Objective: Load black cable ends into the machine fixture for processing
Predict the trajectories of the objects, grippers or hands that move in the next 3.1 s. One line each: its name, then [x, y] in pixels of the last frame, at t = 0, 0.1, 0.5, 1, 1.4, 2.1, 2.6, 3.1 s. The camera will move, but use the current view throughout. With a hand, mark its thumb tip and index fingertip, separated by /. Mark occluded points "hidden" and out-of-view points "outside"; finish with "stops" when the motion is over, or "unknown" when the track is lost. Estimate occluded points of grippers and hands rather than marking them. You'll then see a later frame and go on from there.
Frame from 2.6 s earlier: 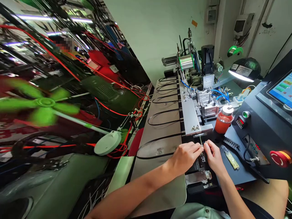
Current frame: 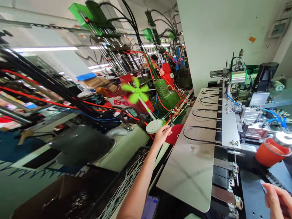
left hand: [172, 128]/[172, 128] [181, 124]/[181, 124] [246, 172]/[243, 178] [243, 171]/[240, 178] [242, 168]/[239, 176] [232, 160]/[230, 168] [232, 161]/[230, 168] [232, 166]/[237, 166]

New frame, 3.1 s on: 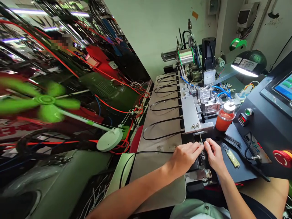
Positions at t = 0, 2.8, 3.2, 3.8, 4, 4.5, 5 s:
black cable: [130, 156] hidden hidden [141, 151] [145, 157] [140, 153] [141, 153]

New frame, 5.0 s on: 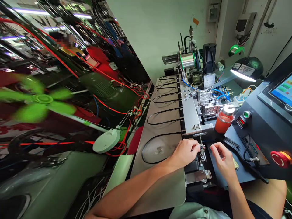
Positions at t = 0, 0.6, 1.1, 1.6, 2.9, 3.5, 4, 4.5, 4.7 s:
black cable: [142, 154] [138, 151] [138, 149] [140, 152] [144, 133] stops
left hand: [198, 146]/[199, 154] [199, 146]/[200, 147] [199, 150]/[201, 150] [194, 149]/[192, 151] [131, 163]/[129, 165] [130, 157]/[128, 161] [164, 131]/[169, 136] [205, 155]/[205, 159] [204, 161]/[203, 166]
right hand: [212, 147]/[211, 153] [205, 143]/[207, 152] [207, 143]/[209, 152] [212, 150]/[206, 149] unknown

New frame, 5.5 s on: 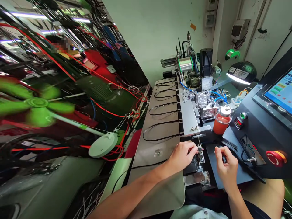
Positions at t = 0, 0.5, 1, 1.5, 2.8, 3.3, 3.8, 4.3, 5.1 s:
black cable: [125, 172] [126, 171] [127, 171] [132, 167] [140, 147] [131, 148] [118, 149] [143, 160] [145, 163]
left hand: [196, 147]/[197, 155] [196, 147]/[197, 155] [197, 147]/[197, 153] [197, 153]/[201, 149] [157, 143]/[159, 148] unknown
right hand: [217, 150]/[216, 158] [213, 149]/[213, 157] [203, 145]/[206, 153] [203, 145]/[205, 153] [226, 156]/[222, 155] [219, 151]/[216, 154] [218, 155]/[214, 158] [209, 157]/[207, 157] [211, 156]/[209, 162]

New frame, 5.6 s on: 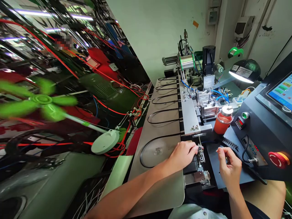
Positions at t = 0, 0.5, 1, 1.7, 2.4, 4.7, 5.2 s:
black cable: [140, 158] [140, 158] [141, 157] [136, 156] [136, 153] [144, 137] [144, 137]
left hand: [196, 146]/[197, 156] [196, 146]/[196, 156] [197, 146]/[197, 156] [195, 150]/[200, 149] [194, 151]/[194, 150] [125, 164]/[122, 165] [133, 134]/[137, 131]
right hand: [219, 150]/[217, 156] [214, 149]/[211, 152] [210, 147]/[209, 153] [203, 144]/[206, 153] [210, 145]/[207, 150] unknown

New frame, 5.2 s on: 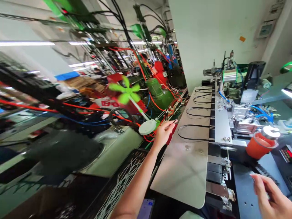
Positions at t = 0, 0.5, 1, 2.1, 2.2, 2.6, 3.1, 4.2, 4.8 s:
black cable: hidden [172, 154] [171, 150] [167, 151] [167, 151] [167, 152] [169, 152] [167, 150] hidden
left hand: [175, 125]/[176, 124] [235, 167]/[235, 172] [233, 167]/[233, 172] [224, 156]/[223, 164] [225, 157]/[224, 165] [225, 157]/[224, 163] [227, 163]/[229, 163] [219, 158]/[219, 160] [197, 141]/[194, 147]
right hand: [253, 182]/[252, 178] [242, 174]/[237, 173] [240, 173]/[236, 176] [244, 167]/[241, 174] [243, 164]/[239, 171] [233, 157]/[234, 167] [233, 158]/[234, 168] [241, 170]/[234, 168] [254, 180]/[249, 177]

